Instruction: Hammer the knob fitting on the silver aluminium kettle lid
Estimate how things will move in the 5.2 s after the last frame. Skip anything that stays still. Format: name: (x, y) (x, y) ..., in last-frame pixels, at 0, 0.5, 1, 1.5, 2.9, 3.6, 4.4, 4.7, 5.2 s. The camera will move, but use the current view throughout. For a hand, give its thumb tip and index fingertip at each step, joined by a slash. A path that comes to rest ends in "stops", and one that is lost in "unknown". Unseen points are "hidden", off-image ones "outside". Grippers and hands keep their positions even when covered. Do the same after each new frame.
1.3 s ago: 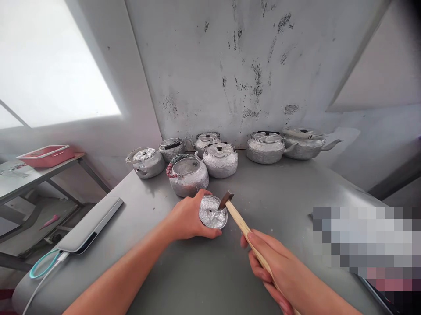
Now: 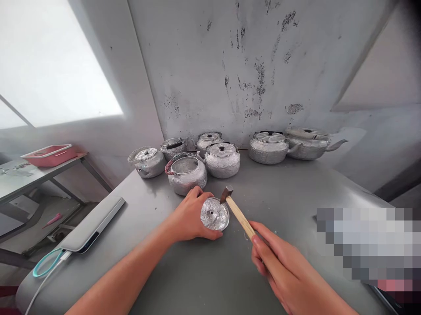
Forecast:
left hand: (221, 238)/(215, 198) (221, 234)/(219, 198) (213, 216)/(211, 197) (214, 216)/(214, 199) (213, 216)/(215, 198) (213, 216)/(215, 199) (211, 215)/(213, 196) (208, 210)/(210, 191) (212, 205)/(216, 189)
right hand: (251, 238)/(246, 247) (248, 245)/(234, 218) (249, 249)/(235, 217) (250, 243)/(237, 214) (258, 248)/(239, 220) (255, 244)/(240, 225) (252, 228)/(258, 251) (249, 234)/(252, 256) (250, 234)/(245, 249)

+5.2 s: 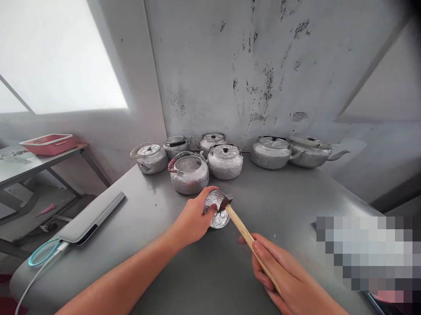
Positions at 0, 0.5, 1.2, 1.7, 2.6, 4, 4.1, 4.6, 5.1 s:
wooden-handled hammer: (254, 247) (255, 242) (254, 241) (253, 246) (257, 242) (253, 242) (255, 238) (251, 240) (249, 239)
left hand: (215, 206)/(219, 190) (208, 201)/(211, 200) (206, 201)/(207, 200) (206, 200)/(206, 201) (206, 200)/(207, 199) (205, 201)/(207, 199) (205, 201)/(207, 198) (204, 201)/(205, 202) (203, 202)/(204, 205)
right hand: (252, 237)/(246, 251) (255, 236)/(245, 245) (255, 233)/(244, 246) (252, 238)/(244, 252) (254, 233)/(246, 245) (249, 236)/(247, 261) (250, 235)/(249, 260) (249, 238)/(254, 268) (249, 238)/(253, 267)

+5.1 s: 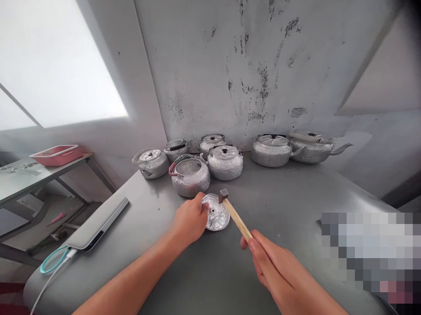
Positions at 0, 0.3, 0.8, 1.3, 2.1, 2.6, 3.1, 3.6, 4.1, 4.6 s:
wooden-handled hammer: (251, 240) (249, 245) (250, 245) (251, 244) (253, 248) (252, 249) (254, 243) (253, 242) (252, 248) (251, 248)
left hand: (205, 204)/(205, 207) (205, 204)/(205, 208) (205, 205)/(204, 208) (205, 204)/(205, 206) (212, 204)/(210, 193) (225, 237)/(210, 201) (225, 235)/(217, 199) stops
right hand: (250, 238)/(255, 268) (253, 239)/(254, 263) (251, 238)/(249, 261) (251, 237)/(246, 260) (247, 242)/(246, 259) (248, 243)/(251, 261) (250, 241)/(245, 257) (252, 239)/(246, 256) (252, 243)/(247, 260) (250, 242)/(255, 266)

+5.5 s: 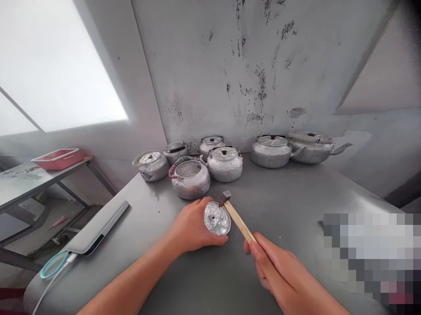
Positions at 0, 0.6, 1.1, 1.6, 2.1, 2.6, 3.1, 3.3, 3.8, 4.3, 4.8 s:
silver aluminium kettle lid: (217, 219) (216, 220) (216, 219) (217, 220) (217, 218) (216, 220) (216, 221) (216, 221) (216, 222) (216, 221) (213, 211)
wooden-handled hammer: (252, 242) (251, 249) (251, 246) (253, 244) (257, 239) (257, 242) (252, 246) (254, 244) (254, 242) (256, 236) (278, 238)
left hand: (226, 239)/(216, 203) (226, 239)/(217, 206) (226, 240)/(215, 203) (226, 238)/(215, 202) (229, 243)/(215, 198) (213, 220)/(216, 201) (211, 220)/(216, 202) (212, 220)/(216, 202) (213, 220)/(214, 204) (212, 220)/(212, 203) (212, 210)/(212, 205)
right hand: (252, 244)/(257, 272) (246, 249)/(256, 275) (247, 247)/(257, 273) (252, 240)/(262, 269) (254, 238)/(252, 260) (256, 239)/(244, 223) (249, 244)/(239, 228) (251, 245)/(242, 228) (250, 239)/(241, 227) (252, 233)/(244, 218) (258, 217)/(258, 220)

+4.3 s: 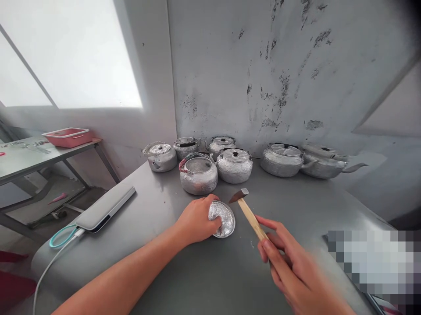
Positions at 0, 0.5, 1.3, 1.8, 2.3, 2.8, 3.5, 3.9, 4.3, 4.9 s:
silver aluminium kettle lid: (222, 220) (221, 209) (235, 197) (235, 202) (236, 205) (237, 202) (238, 198) (242, 196) (239, 196) (232, 190)
wooden-handled hammer: (265, 240) (288, 244) (276, 253) (268, 254) (266, 254) (269, 250) (268, 248) (268, 248) (268, 249) (274, 245)
left hand: (218, 218)/(220, 202) (220, 208)/(220, 203) (239, 200)/(239, 196) (239, 202)/(243, 201) (242, 206)/(245, 204) (242, 203)/(242, 198) (228, 183)/(243, 184) (225, 180)/(245, 180) (227, 183)/(241, 178) (238, 195)/(233, 178)
right hand: (262, 236)/(252, 221) (270, 222)/(267, 224) (255, 207)/(252, 216) (258, 216)/(252, 226) (256, 217)/(248, 222) (258, 214)/(252, 223) (257, 216)/(250, 226) (259, 215)/(251, 226) (258, 216)/(250, 227) (268, 212)/(263, 222)

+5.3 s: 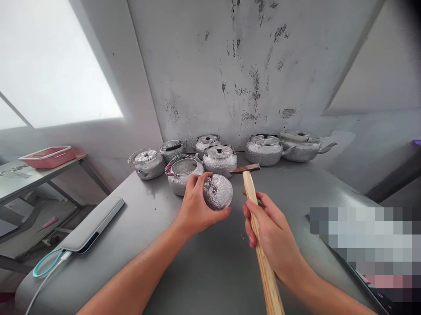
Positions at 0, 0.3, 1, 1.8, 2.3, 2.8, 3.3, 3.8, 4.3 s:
silver aluminium kettle lid: (218, 192) (222, 197) (222, 200) (223, 201) (226, 200) (226, 204) (223, 208) (223, 212) (224, 204)
left hand: (228, 209)/(214, 176) (231, 216)/(219, 181) (235, 220)/(228, 180) (232, 216)/(228, 181) (233, 222)/(225, 176) (226, 199)/(224, 191) (227, 196)/(225, 195) (225, 195)/(227, 200) (230, 203)/(227, 190)
right hand: (246, 198)/(245, 203) (239, 201)/(243, 197) (237, 199)/(238, 194) (235, 198)/(240, 194) (240, 195)/(243, 191) (242, 196)/(243, 192) (237, 199)/(239, 194) (238, 200)/(238, 195) (240, 197)/(240, 194)

